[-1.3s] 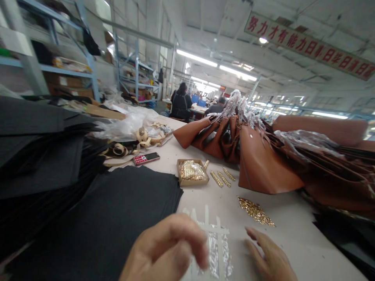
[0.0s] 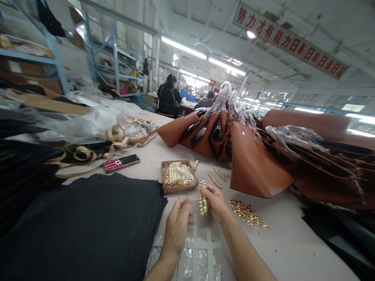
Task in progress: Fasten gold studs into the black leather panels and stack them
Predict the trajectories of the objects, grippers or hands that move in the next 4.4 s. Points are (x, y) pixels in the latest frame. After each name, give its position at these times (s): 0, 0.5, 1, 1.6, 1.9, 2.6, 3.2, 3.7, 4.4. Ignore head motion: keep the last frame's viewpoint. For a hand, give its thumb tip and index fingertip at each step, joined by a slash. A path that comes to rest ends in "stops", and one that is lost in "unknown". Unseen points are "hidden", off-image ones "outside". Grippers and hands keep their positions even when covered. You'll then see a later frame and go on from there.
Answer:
strip of gold stud caps: (203, 198) (194, 204) (194, 213) (193, 231) (186, 231) (206, 220) (215, 227) hidden (146, 238)
narrow strip of gold stud caps: hidden hidden hidden hidden (198, 220) (225, 201) (236, 197) (235, 196) (204, 180)
left hand: (189, 200)/(191, 201) (184, 201)/(185, 208) (184, 201)/(187, 210) (183, 199)/(186, 209) (171, 198)/(177, 205) (191, 205)/(190, 205) (194, 208)/(195, 208) (221, 224)/(220, 239) (192, 208)/(203, 212)
right hand: (199, 186)/(198, 191) (189, 204)/(183, 198) (192, 207)/(185, 208) (193, 205)/(190, 210) (205, 200)/(201, 204) (225, 193)/(223, 196) (238, 191)/(234, 191) (236, 190)/(232, 191) (204, 170)/(204, 170)

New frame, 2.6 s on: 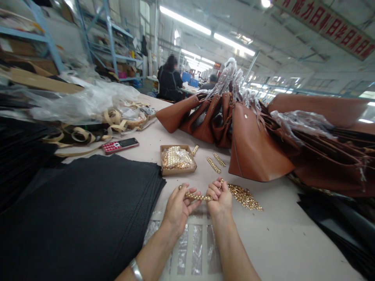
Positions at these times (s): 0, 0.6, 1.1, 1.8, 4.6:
strip of gold stud caps: (195, 195) (200, 200) hidden (109, 203) hidden
narrow strip of gold stud caps: (221, 183) (232, 178) (231, 177) (204, 164) (203, 165)
left hand: (188, 186)/(187, 186) (190, 189)/(192, 189) (215, 203)/(214, 216) (187, 188)/(199, 193) outside
right hand: (223, 177)/(220, 179) (235, 175)/(231, 174) (233, 173)/(229, 174) (203, 155)/(203, 155) outside

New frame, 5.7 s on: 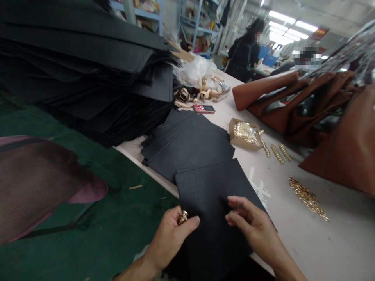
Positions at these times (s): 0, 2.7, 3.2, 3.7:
black leather panel: (218, 215) hidden hidden (264, 208)
strip of gold stud caps: (183, 217) hidden hidden (260, 252)
right hand: (231, 213)/(227, 201) (314, 206)/(304, 201) (308, 203)/(303, 203) (299, 214)/(290, 213)

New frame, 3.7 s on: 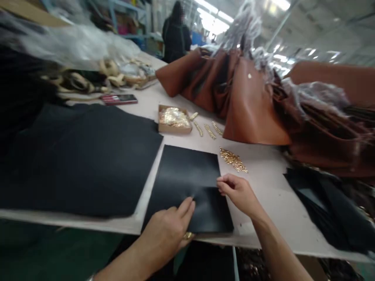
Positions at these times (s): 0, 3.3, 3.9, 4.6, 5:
black leather panel: (189, 190) hidden (326, 198) stops
strip of gold stud caps: (187, 235) hidden (187, 243) (110, 260) (48, 274)

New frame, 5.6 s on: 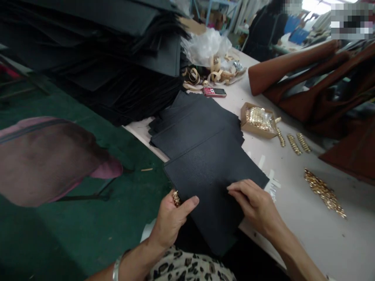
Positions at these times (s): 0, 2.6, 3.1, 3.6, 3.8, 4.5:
black leather panel: (216, 187) hidden hidden (275, 209) (274, 203) (273, 200)
strip of gold stud caps: (176, 197) hidden hidden (264, 251) (261, 250) (265, 256)
right hand: (232, 191)/(228, 192) (342, 209)/(327, 203) (339, 202)/(319, 199) (355, 225)/(337, 220) (302, 224)/(295, 222) (280, 218)/(276, 216)

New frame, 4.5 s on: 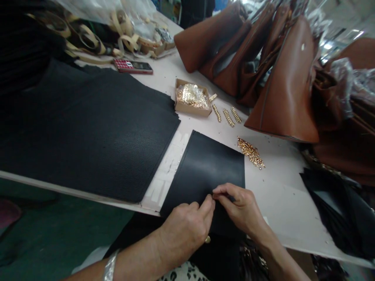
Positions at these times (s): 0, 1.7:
black leather panel: (208, 181) (233, 195)
right hand: (217, 194)/(213, 195) (243, 236)/(246, 215)

